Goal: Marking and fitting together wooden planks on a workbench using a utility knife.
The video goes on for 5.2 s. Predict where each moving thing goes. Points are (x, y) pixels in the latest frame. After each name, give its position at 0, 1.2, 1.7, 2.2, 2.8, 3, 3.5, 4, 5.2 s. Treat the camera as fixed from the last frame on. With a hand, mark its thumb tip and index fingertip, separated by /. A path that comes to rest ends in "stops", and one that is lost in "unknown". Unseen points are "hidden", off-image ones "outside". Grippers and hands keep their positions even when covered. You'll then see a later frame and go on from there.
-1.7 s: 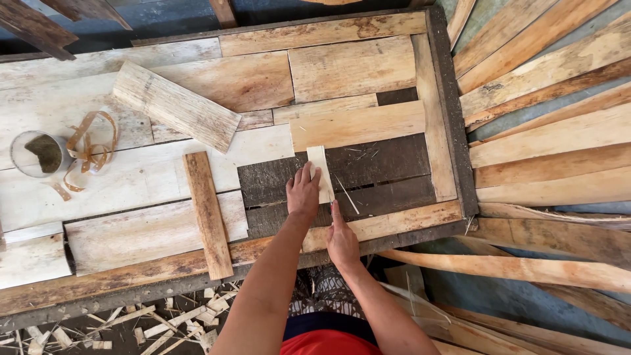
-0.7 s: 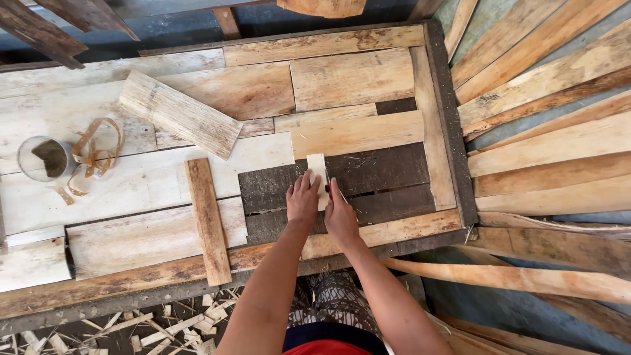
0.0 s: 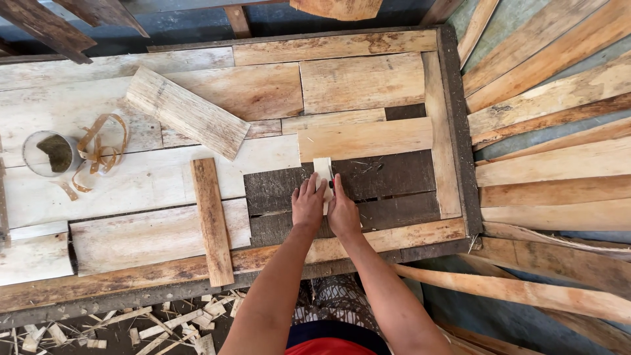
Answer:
red utility knife: (333, 184) (334, 199) (335, 205) (339, 221) (353, 199) (347, 190) (346, 189) (345, 191) (412, 141)
short pale veneer strip: (324, 184) (325, 184) (325, 184) (326, 182) (326, 187) (325, 185) (326, 183) (307, 190) (364, 146)
left hand: (322, 199)/(324, 178) (323, 199)/(324, 178) (324, 198)/(325, 178) (325, 196)/(326, 177) (313, 188)/(312, 168) (322, 190)/(312, 170) (324, 187)/(311, 171) (305, 189)/(304, 188) (337, 143)/(338, 145)
right hand: (333, 196)/(340, 172) (334, 216)/(342, 190) (334, 222)/(343, 197) (340, 242)/(346, 214) (350, 205)/(358, 204) (336, 200)/(353, 194) (336, 200)/(351, 194) (338, 202)/(352, 194) (389, 147)/(393, 148)

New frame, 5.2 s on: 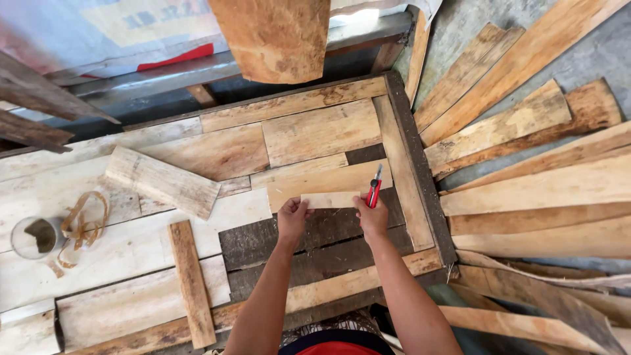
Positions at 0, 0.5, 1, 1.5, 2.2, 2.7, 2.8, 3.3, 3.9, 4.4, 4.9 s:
red utility knife: (375, 189) (385, 152) (385, 148) (387, 147) (388, 148) (389, 148) (388, 149) (342, 168) (335, 171) stops
short pale veneer strip: (330, 200) (346, 161) (352, 154) stops
left hand: (305, 199)/(307, 200) (322, 168)/(317, 167) (331, 161)/(326, 160) (333, 162)/(328, 161) (334, 163)/(329, 161) (326, 169)/(323, 166) (324, 174)/(321, 169) (325, 183)/(325, 168) stops
right hand: (355, 198)/(359, 197) (374, 157)/(376, 154) (381, 155)/(382, 149) (383, 153)/(385, 147) (382, 153)/(384, 148) (384, 154)/(386, 150) (383, 153)/(385, 150) (344, 181)/(346, 159) (339, 185)/(340, 162) stops

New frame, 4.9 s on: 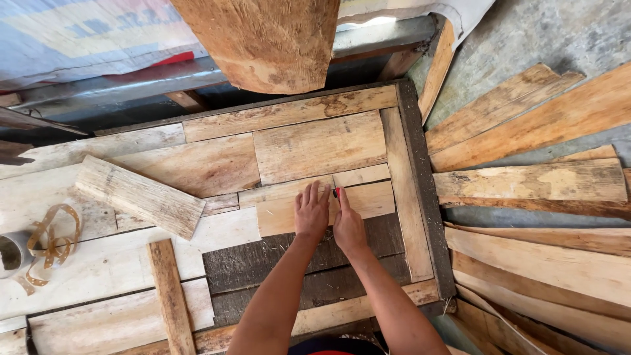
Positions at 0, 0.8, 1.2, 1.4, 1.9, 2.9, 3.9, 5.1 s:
red utility knife: (337, 193) (338, 201) (349, 205) (343, 177) (338, 173) (340, 188) (337, 196) (339, 190)
short pale veneer strip: (361, 176) (361, 176) (361, 176) (365, 176) (363, 176) (328, 260) stops
right hand: (340, 211)/(343, 186) (341, 220)/(346, 194) (348, 220)/(358, 198) (348, 186)/(349, 174) (343, 182)/(346, 171) (343, 205)/(345, 178) (340, 212)/(343, 187) (342, 206)/(344, 179)

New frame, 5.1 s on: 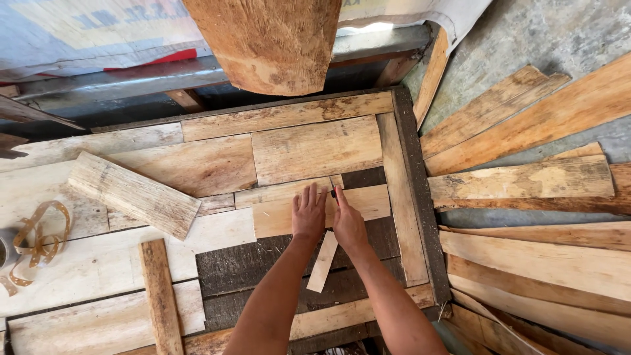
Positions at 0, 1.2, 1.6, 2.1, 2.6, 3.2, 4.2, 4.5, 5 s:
red utility knife: (334, 194) (334, 198) (341, 204) (336, 196) (335, 196) (333, 201) (333, 197) (343, 218) (347, 169)
right hand: (338, 209)/(339, 184) (337, 213)/(340, 188) (343, 221)/(347, 195) (338, 210)/(341, 185) (338, 209)/(340, 185) (336, 220)/(339, 192) (336, 213)/(342, 190) (343, 233)/(350, 209) (340, 180)/(346, 176)

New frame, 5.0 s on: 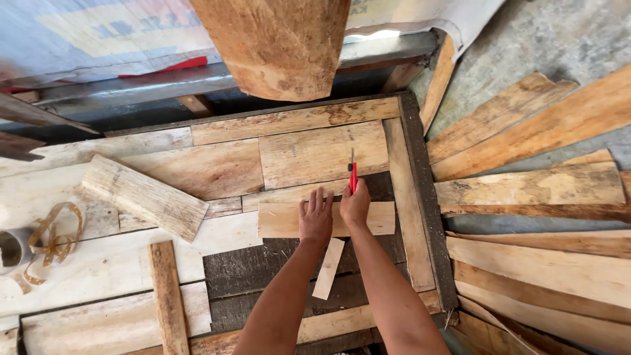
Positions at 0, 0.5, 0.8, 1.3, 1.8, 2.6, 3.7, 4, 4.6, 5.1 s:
red utility knife: (353, 175) (364, 178) (349, 232) (303, 292) (304, 219) (319, 208) (345, 203) (355, 201) (362, 201) (368, 213)
long narrow veneer strip: (291, 195) (291, 195) (291, 195) (291, 195) (294, 197) (304, 193) (326, 188) (337, 187) (344, 186) (345, 189)
small square veneer offcut: (344, 187) (346, 190) (332, 251) hidden hidden hidden hidden hidden hidden hidden
left hand: (327, 216)/(330, 191) (327, 215)/(327, 193) (306, 225)/(315, 206) (245, 261)/(248, 247) (259, 230)/(255, 214) (272, 217)/(262, 208) (294, 214)/(288, 199) (306, 214)/(300, 198) (313, 215)/(308, 197) (313, 229)/(308, 221)
right hand: (346, 185)/(352, 182) (349, 186)/(354, 182) (337, 245)/(338, 242) (299, 305)/(302, 291) (309, 235)/(309, 213) (327, 226)/(324, 204) (350, 222)/(350, 201) (359, 220)/(361, 199) (365, 218)/(368, 198) (366, 224)/(371, 207)

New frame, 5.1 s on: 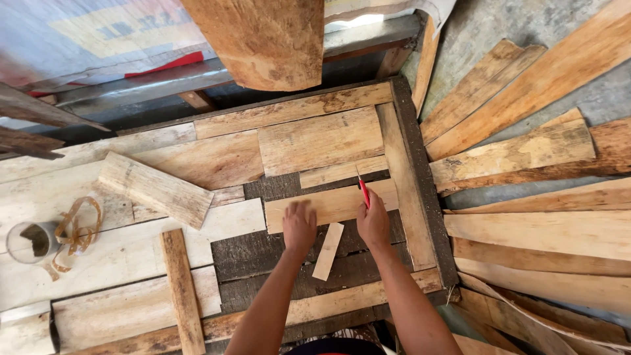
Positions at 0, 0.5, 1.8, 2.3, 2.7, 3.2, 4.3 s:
red utility knife: (364, 191) (343, 226) (306, 178) (308, 178) (310, 179) (307, 179) (310, 184)
short pale veneer strip: (328, 250) (327, 250) (269, 194) (265, 189) stops
left hand: (313, 210)/(308, 204) (326, 275)/(318, 249) (242, 202)/(239, 198) (243, 200)/(239, 194) (243, 202)/(240, 195) (250, 203)/(245, 196) (261, 202)/(260, 200)
right hand: (362, 202)/(367, 186) (336, 234)/(346, 228) (296, 189)/(299, 185) (298, 188)/(299, 183) (299, 188)/(301, 185) (298, 188)/(298, 183) (302, 190)/(308, 187)

